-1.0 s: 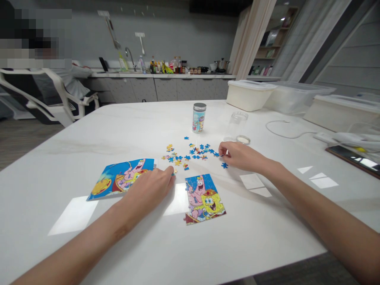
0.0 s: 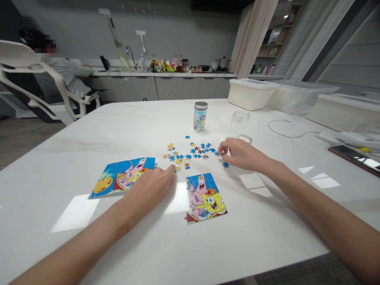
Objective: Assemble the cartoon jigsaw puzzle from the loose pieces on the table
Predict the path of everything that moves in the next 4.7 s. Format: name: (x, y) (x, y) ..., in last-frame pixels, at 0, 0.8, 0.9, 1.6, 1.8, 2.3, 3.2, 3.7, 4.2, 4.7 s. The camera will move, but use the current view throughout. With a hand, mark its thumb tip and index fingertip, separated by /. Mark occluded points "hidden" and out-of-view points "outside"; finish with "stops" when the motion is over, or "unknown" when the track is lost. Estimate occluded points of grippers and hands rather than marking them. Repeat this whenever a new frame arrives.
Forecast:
pink and yellow jigsaw piece: hidden (218, 153) (217, 153) (193, 173) (193, 173) (193, 174) (193, 184) (192, 193) (189, 200) (188, 201)
left hand: (169, 176)/(170, 176) (171, 159)/(168, 162) (178, 161)/(174, 166) (193, 174)/(191, 182) (193, 173)/(191, 181) (194, 174)/(189, 180) (181, 185)/(179, 190) (179, 222)/(180, 225) (179, 224)/(190, 224) (179, 222)/(189, 223)
right hand: (226, 156)/(220, 156) (220, 156)/(216, 156) (216, 157)/(212, 154) (195, 173)/(197, 175) (194, 175)/(197, 177) (194, 174)/(195, 176) (194, 188)/(192, 187) (195, 193)/(193, 195) (193, 199)/(190, 203) (193, 200)/(189, 204)

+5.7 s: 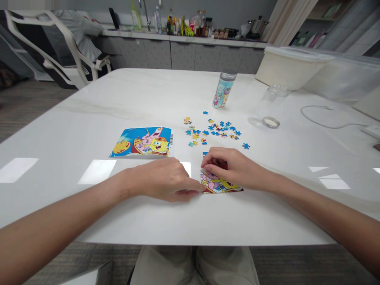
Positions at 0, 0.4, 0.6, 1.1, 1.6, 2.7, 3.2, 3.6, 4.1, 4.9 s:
left hand: (192, 191)/(202, 193) (193, 186)/(201, 188) (195, 174)/(198, 174) (194, 173)/(200, 174) (196, 178)/(200, 175) (200, 178)/(200, 174) (203, 180)/(202, 175) (204, 178)/(203, 175) (204, 179)/(202, 175) (206, 179)/(202, 178)
right hand: (207, 168)/(204, 171) (209, 166)/(205, 170) (209, 163)/(207, 168) (218, 185)/(218, 192) (218, 188)/(221, 196) (219, 190)/(240, 198) (220, 191)/(240, 198) (220, 190)/(240, 199) (218, 191)/(240, 198) (220, 192)/(231, 200)

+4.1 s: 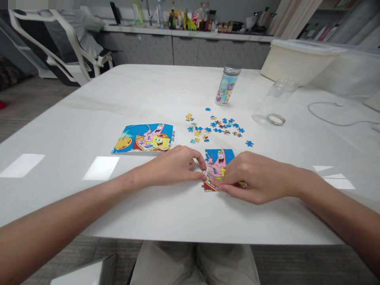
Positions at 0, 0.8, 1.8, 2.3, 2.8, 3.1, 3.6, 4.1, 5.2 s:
pink and yellow jigsaw piece: (205, 173) (205, 173) (211, 155) (209, 169) (206, 173) (205, 173) (205, 175) stops
left hand: (206, 176)/(204, 173) (209, 176)/(204, 175) (203, 182)/(189, 185) (197, 194)/(207, 198) (198, 194)/(207, 199) (197, 194)/(206, 198) (197, 194)/(206, 197) (197, 193)/(206, 196) (196, 185)/(204, 184)
right hand: (221, 189)/(243, 196) (222, 189)/(233, 198) (213, 156)/(208, 158) (212, 168)/(206, 170) (210, 172)/(202, 175) (209, 173)/(203, 176) (209, 173)/(203, 175) (218, 176)/(211, 182) (218, 166)/(216, 172)

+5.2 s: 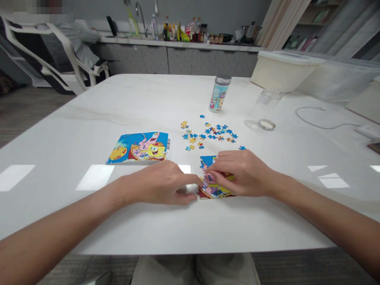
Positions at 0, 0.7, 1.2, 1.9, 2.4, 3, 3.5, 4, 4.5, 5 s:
blue and red jigsaw piece: hidden hidden hidden hidden (226, 134) (212, 142) (199, 174) (191, 170) (186, 183) hidden
left hand: (192, 193)/(200, 191) (191, 191)/(198, 187) (190, 187)/(199, 181) (184, 166)/(187, 166) (185, 167)/(189, 166) (189, 167)/(191, 161) (198, 171)/(193, 176) (194, 173)/(191, 169) (189, 165)/(190, 167) (189, 201)/(185, 198)
right hand: (213, 173)/(211, 178) (217, 157)/(216, 165) (230, 138)/(224, 127) (228, 135)/(219, 130) (220, 136)/(218, 138) (214, 145)/(210, 144) (206, 175)/(203, 163) (207, 167)/(204, 169) stops

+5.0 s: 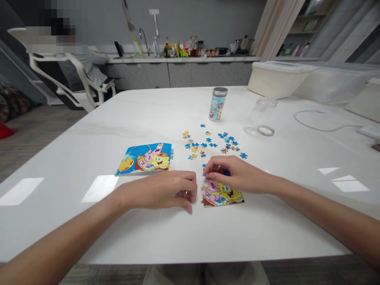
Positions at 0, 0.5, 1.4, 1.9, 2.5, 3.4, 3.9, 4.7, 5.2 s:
blue and red jigsaw piece: hidden hidden (195, 185) (199, 191) (199, 193) (198, 192) stops
left hand: (194, 209)/(190, 207) (188, 191)/(191, 189) (191, 183)/(196, 185) (198, 188)/(198, 191) (198, 194)/(198, 193) (193, 197)/(200, 195) (191, 198)/(175, 199) stops
right hand: (209, 177)/(206, 178) (210, 177)/(206, 178) (210, 176)/(206, 178) (209, 176)/(206, 179) (216, 192)/(215, 201) unknown

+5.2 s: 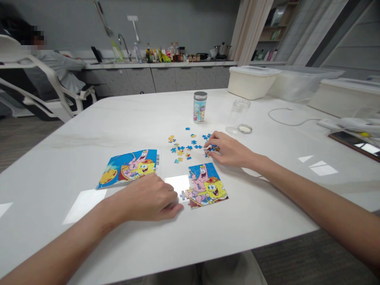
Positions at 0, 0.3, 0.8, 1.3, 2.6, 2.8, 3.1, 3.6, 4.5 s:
dark red and blue jigsaw piece: hidden hidden (211, 150) (206, 146) (206, 145) (205, 146) (206, 146) (207, 146) (218, 129)
right hand: (211, 153)/(205, 151) (211, 153)/(206, 154) (214, 150)/(213, 151) (207, 148)/(207, 147) (207, 148)/(206, 141) (207, 145)/(207, 141) (207, 146)/(208, 141) (210, 149)/(210, 139) (218, 132)/(217, 125)

